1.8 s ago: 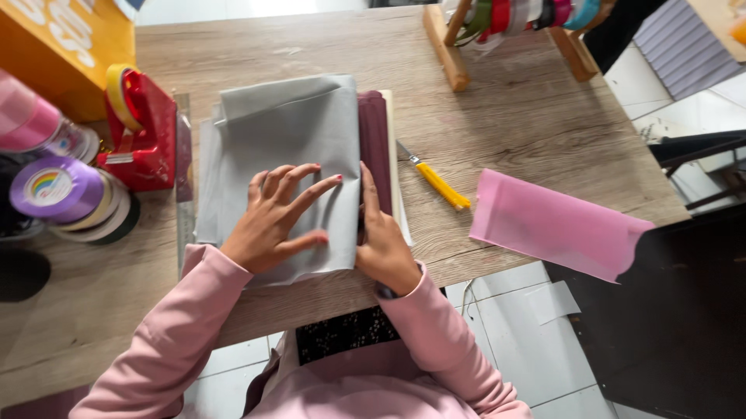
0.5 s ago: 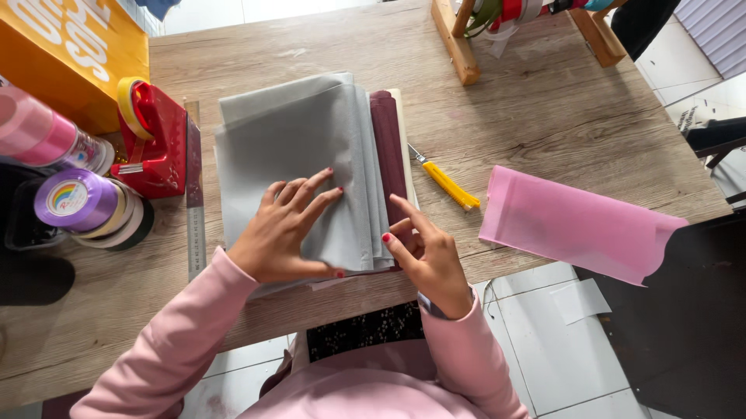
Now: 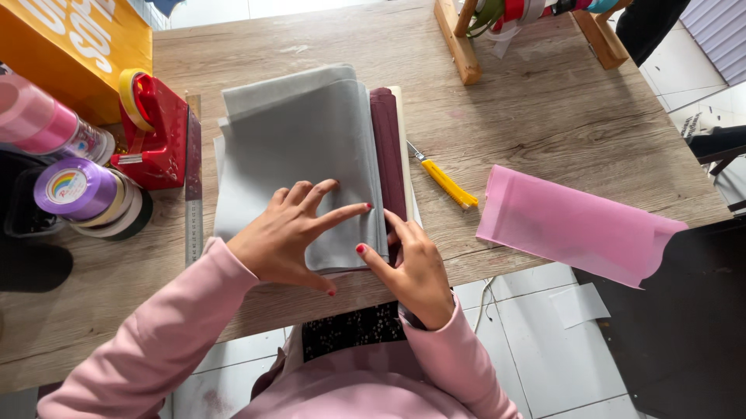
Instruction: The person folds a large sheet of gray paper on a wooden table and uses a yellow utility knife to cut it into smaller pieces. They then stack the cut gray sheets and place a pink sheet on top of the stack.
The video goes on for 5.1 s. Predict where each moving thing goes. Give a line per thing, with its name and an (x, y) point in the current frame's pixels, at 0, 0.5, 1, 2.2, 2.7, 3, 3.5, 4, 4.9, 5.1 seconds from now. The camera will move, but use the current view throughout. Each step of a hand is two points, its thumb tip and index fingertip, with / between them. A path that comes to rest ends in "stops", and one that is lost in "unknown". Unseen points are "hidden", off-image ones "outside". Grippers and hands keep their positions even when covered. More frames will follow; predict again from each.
stack of folded gray, maroon and cream paper: (309, 172) (311, 174) (312, 171) (314, 173) (309, 171) (307, 166) (317, 189) (323, 178) (320, 168) (320, 157)
left hand: (328, 295)/(363, 206) (374, 304)/(357, 188) (370, 273)/(352, 189) (367, 258)/(345, 187) (358, 256)/(338, 182) (357, 249)/(341, 183) (370, 282)/(360, 209) (387, 268)/(365, 203) (388, 270)/(363, 205) (369, 241)/(361, 185)
right hand: (361, 251)/(384, 211) (362, 245)/(374, 210) (376, 244)/(380, 211) (404, 246)/(431, 205) (409, 232)/(427, 199) (385, 210)/(406, 176) (398, 228)/(413, 182) (409, 237)/(419, 189) (403, 276)/(418, 217) (397, 253)/(416, 202)

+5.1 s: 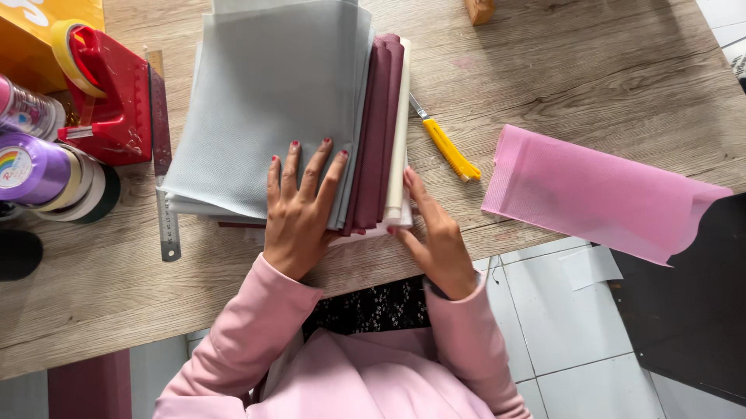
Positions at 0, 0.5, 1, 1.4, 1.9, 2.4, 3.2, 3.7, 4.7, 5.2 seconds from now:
stack of folded gray, maroon and cream paper: (291, 120) (287, 105) (272, 107) (272, 107) (272, 107) (272, 107) (272, 107) (272, 107) (271, 135) (310, 127)
pink paper sheet: (599, 194) (599, 194) (602, 192) (597, 191) (503, 180) (454, 178) (346, 95) (284, 109) (268, 107) (316, 113)
left hand: (359, 215)/(345, 152) (355, 232)/(337, 137) (379, 256)/(319, 133) (480, 280)/(486, 232) (375, 172)/(463, 172) (430, 235)/(431, 170) (229, 165)/(207, 108) (222, 167)/(222, 129) (243, 141)/(195, 108) (276, 181)/(249, 123)
right hand: (390, 228)/(410, 170) (441, 212)/(445, 157) (537, 214)/(544, 159) (537, 163)/(554, 123) (513, 282)/(506, 281) (469, 257)/(476, 179) (421, 180)/(487, 96) (340, 209)/(335, 118) (296, 155)/(326, 77) (357, 154)/(380, 74)

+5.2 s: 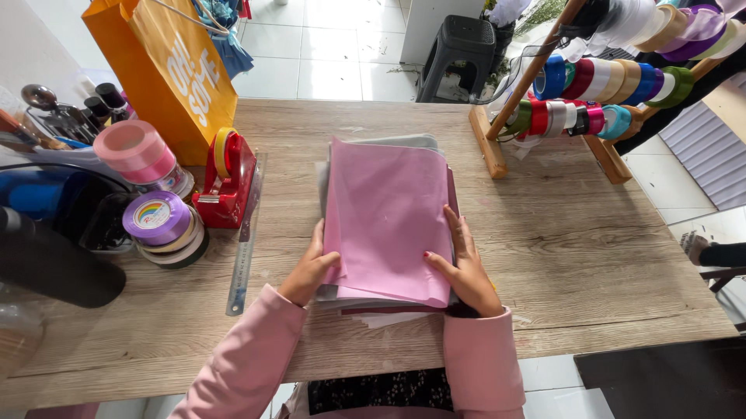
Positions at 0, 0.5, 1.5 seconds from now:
left hand: (339, 263)/(325, 216) (422, 300)/(413, 235) (404, 311)/(400, 254)
right hand: (420, 253)/(443, 202) (435, 262)/(453, 205) (411, 276)/(403, 247)

